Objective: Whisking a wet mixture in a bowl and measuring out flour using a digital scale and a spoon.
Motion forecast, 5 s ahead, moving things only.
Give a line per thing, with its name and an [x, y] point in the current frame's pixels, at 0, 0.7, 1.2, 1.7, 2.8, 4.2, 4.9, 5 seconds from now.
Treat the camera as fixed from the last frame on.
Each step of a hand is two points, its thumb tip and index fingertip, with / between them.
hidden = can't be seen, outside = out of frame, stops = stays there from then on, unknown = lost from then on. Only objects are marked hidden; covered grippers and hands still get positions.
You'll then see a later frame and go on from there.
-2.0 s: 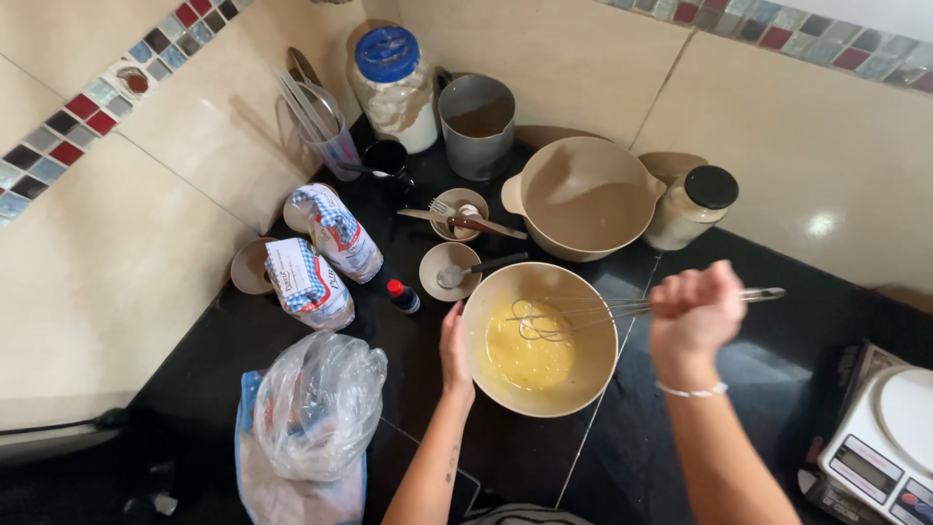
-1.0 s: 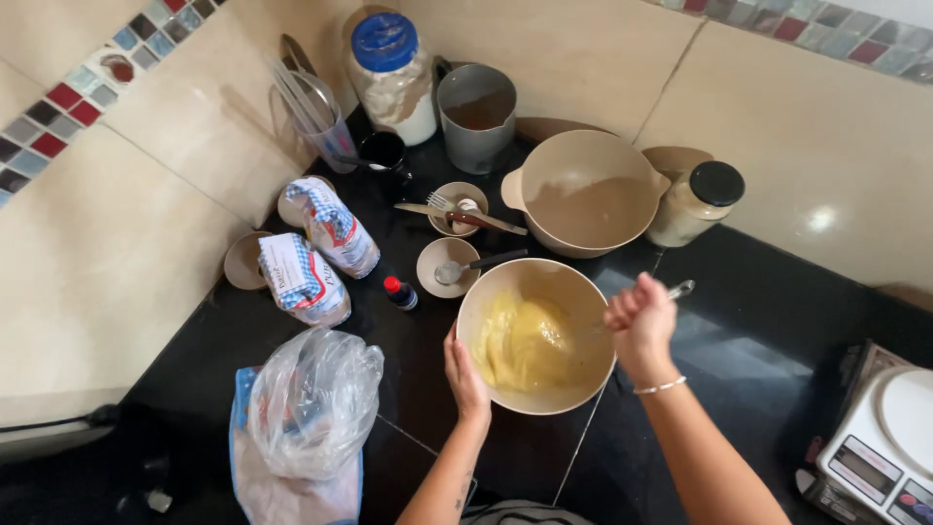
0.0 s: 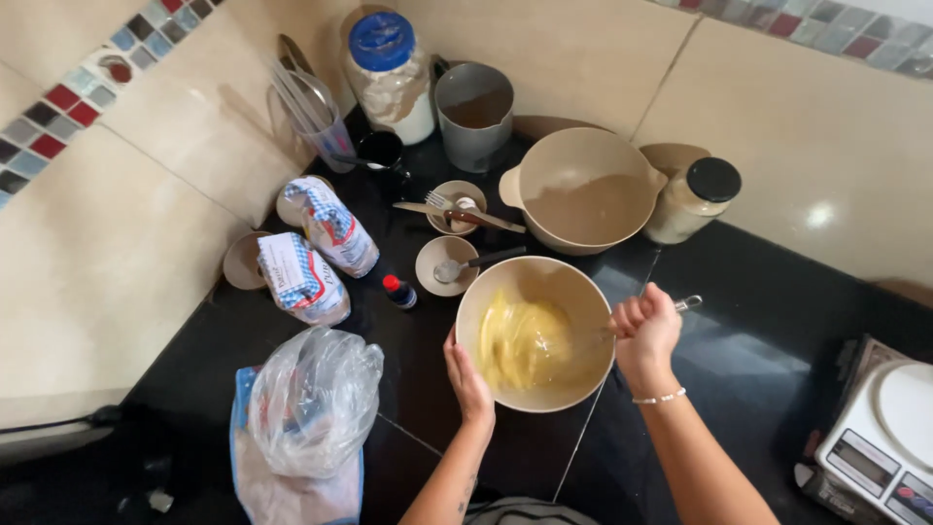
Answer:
metal wire whisk: [601, 330] [626, 318] [639, 313] [633, 318] [617, 330] stops
left hand: [456, 347]/[455, 327] [458, 355]/[457, 334] [432, 337]/[425, 324] [440, 307]/[437, 297] [452, 355]/[449, 336] [433, 350]/[433, 333] [441, 342]/[436, 328] [446, 332]/[444, 318]
right hand: [649, 286]/[654, 322] [687, 291]/[674, 320] [709, 281]/[695, 310] [703, 289]/[691, 311] [671, 279]/[673, 303] [662, 283]/[668, 312] [667, 276]/[666, 311] [659, 275]/[663, 318]

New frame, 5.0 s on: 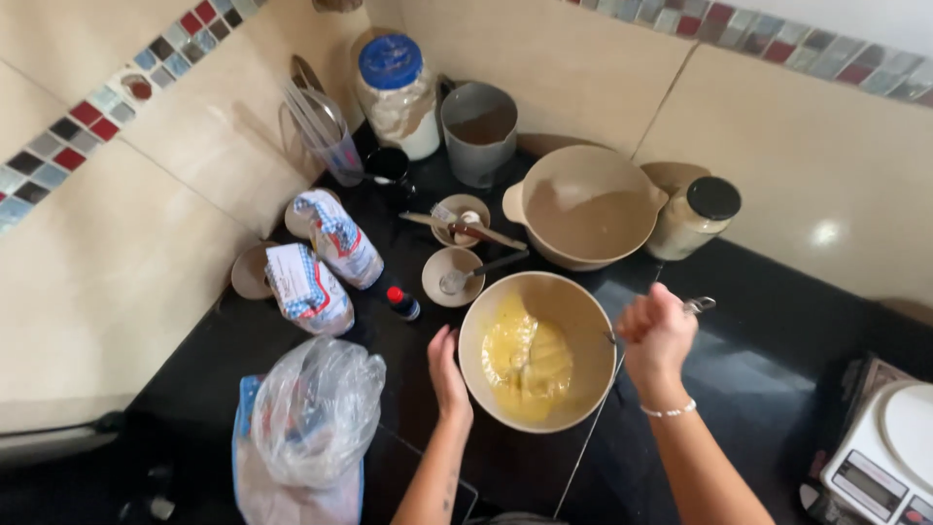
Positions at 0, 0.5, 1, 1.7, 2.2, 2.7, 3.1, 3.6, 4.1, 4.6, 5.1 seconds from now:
metal wire whisk: [614, 335] [584, 320] [607, 343] [607, 340] [608, 338] [613, 337] [638, 315] [631, 324] [624, 326] [570, 352] [573, 317]
left hand: [447, 340]/[445, 327] [466, 337]/[470, 328] [466, 368]/[462, 353] [455, 350]/[462, 336] [457, 353]/[466, 341] [488, 383]/[490, 378] [463, 370]/[456, 359] [454, 342]/[447, 338] [462, 332]/[460, 325] [478, 334]/[471, 322] [479, 338]/[473, 322]
right hand: [656, 282]/[661, 324] [570, 267]/[578, 308] [668, 291]/[669, 318] [655, 294]/[655, 311] [657, 291]/[663, 322] [664, 291]/[667, 318] [701, 298]/[683, 312] [695, 285]/[686, 310] [674, 276]/[672, 298] [551, 343]/[554, 361] [553, 316]/[578, 324]

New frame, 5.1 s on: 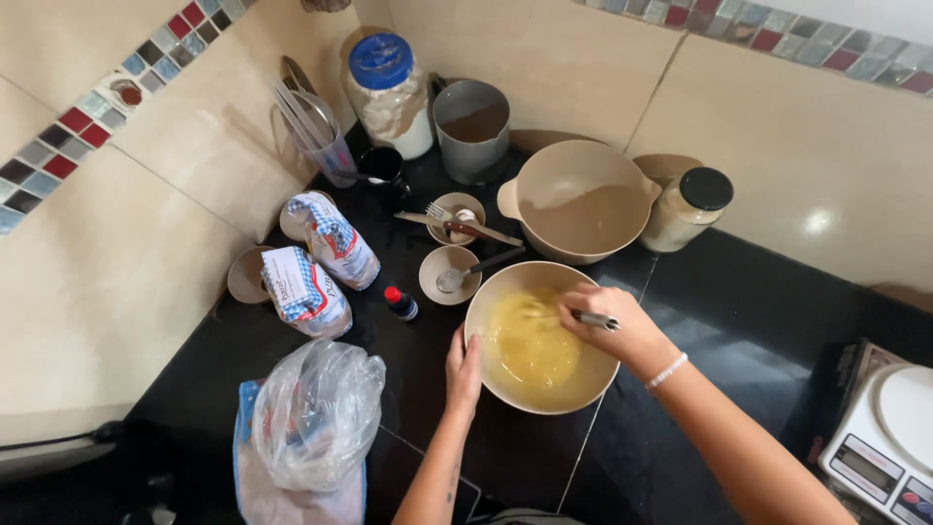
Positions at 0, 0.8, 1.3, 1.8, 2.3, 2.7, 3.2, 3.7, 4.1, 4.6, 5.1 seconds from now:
metal wire whisk: [571, 312] [597, 346] [598, 339] [598, 339] [603, 338] [617, 324] [610, 322] [609, 329] [627, 317] stops
left hand: [479, 335]/[472, 319] [470, 362]/[458, 346] [457, 353]/[446, 340] [467, 365]/[466, 354] [456, 364]/[452, 354] [450, 360]/[446, 349] [456, 346]/[461, 332] [516, 400]/[480, 373] [470, 353]/[453, 335] [472, 370]/[464, 331] [484, 387]/[462, 352]
right hand: [552, 311]/[577, 319] [583, 339]/[560, 344] [582, 335]/[562, 342] [581, 334]/[562, 342] [587, 332]/[569, 337] [613, 310]/[593, 314] [598, 309]/[581, 312] [598, 309]/[578, 320] [615, 303]/[594, 305] stops

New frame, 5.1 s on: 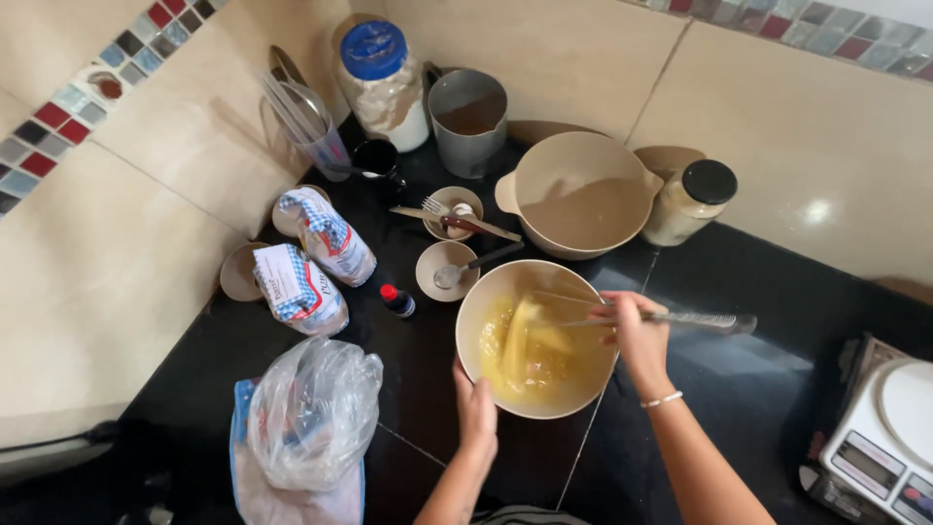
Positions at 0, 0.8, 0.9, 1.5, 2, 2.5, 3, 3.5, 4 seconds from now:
metal wire whisk: [633, 315] [612, 325] [608, 324] [636, 315] [634, 318] [638, 311] [632, 310] [627, 309] [625, 304]
left hand: [485, 383]/[463, 348] [469, 307]/[467, 295] [477, 310]/[476, 295] [464, 377]/[450, 360] [470, 322]/[472, 305] [473, 365]/[464, 346] [435, 340]/[435, 324] [460, 335]/[459, 319] [463, 370]/[449, 355]
right hand: [621, 299]/[599, 297] [591, 318]/[579, 322] [587, 323]/[574, 328] [624, 294]/[602, 298] [623, 303]/[601, 304] [620, 296]/[601, 293] [615, 298]/[598, 295] [607, 300]/[587, 300] [608, 294]/[585, 296]

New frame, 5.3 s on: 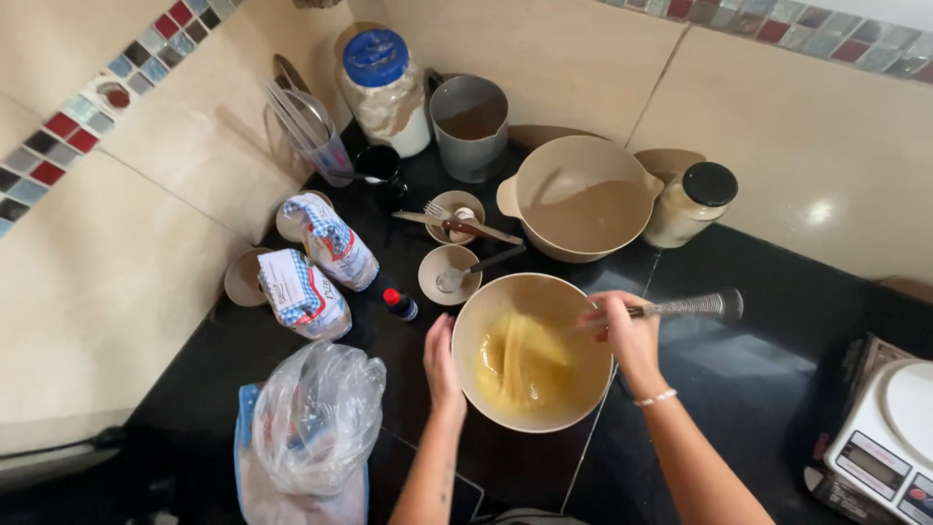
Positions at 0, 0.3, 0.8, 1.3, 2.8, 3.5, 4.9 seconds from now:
metal wire whisk: [621, 314] [614, 321] [624, 313] [633, 310] [617, 308] [590, 331] [634, 312]
left hand: [445, 330]/[444, 316] [459, 329]/[460, 309] [471, 372]/[458, 352] [470, 372]/[458, 354] [457, 334]/[450, 320] [459, 355]/[448, 336] [454, 357]/[445, 342]
right hand: [604, 301]/[587, 302] [601, 310]/[588, 320] [617, 297]/[601, 311] [618, 295]/[598, 295] [589, 308]/[580, 310] [559, 329]/[551, 337] [621, 300]/[600, 301]

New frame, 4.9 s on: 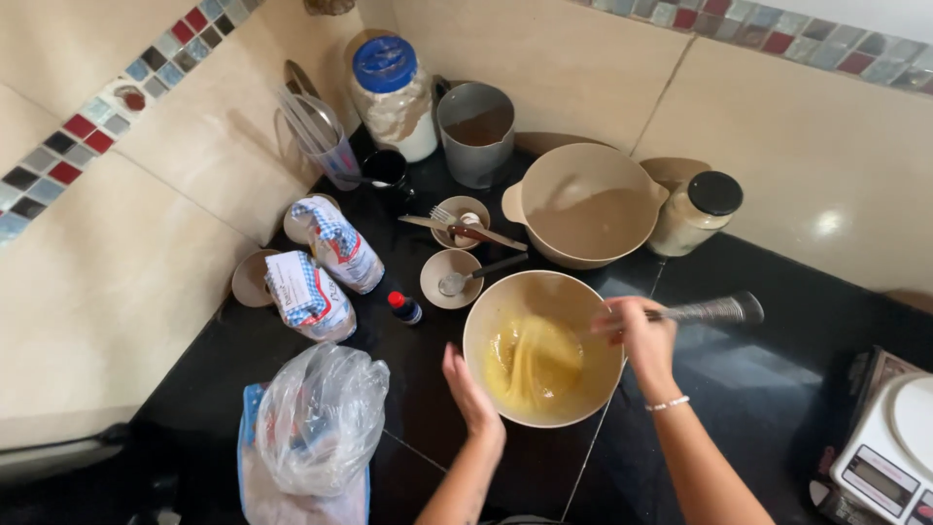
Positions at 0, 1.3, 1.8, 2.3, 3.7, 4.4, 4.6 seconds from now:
beige mixing bowl with yellow batter: [542, 349] [548, 343] [549, 342] [551, 340] [551, 344] [692, 329] [704, 328]
metal wire whisk: [636, 318] [580, 349] [629, 334] [620, 331] [616, 339] [749, 333] [759, 335]
left hand: [457, 361]/[448, 347] [478, 346]/[472, 328] [479, 351]/[474, 333] [484, 361]/[475, 344] [483, 335]/[477, 321] [626, 296]/[618, 284] [639, 291]/[630, 279]
right hand: [623, 306]/[602, 307] [568, 342]/[568, 347] [620, 316]/[607, 322] [611, 310]/[592, 321] [606, 323]/[612, 315] [770, 332]/[778, 332] [777, 336]/[787, 335]

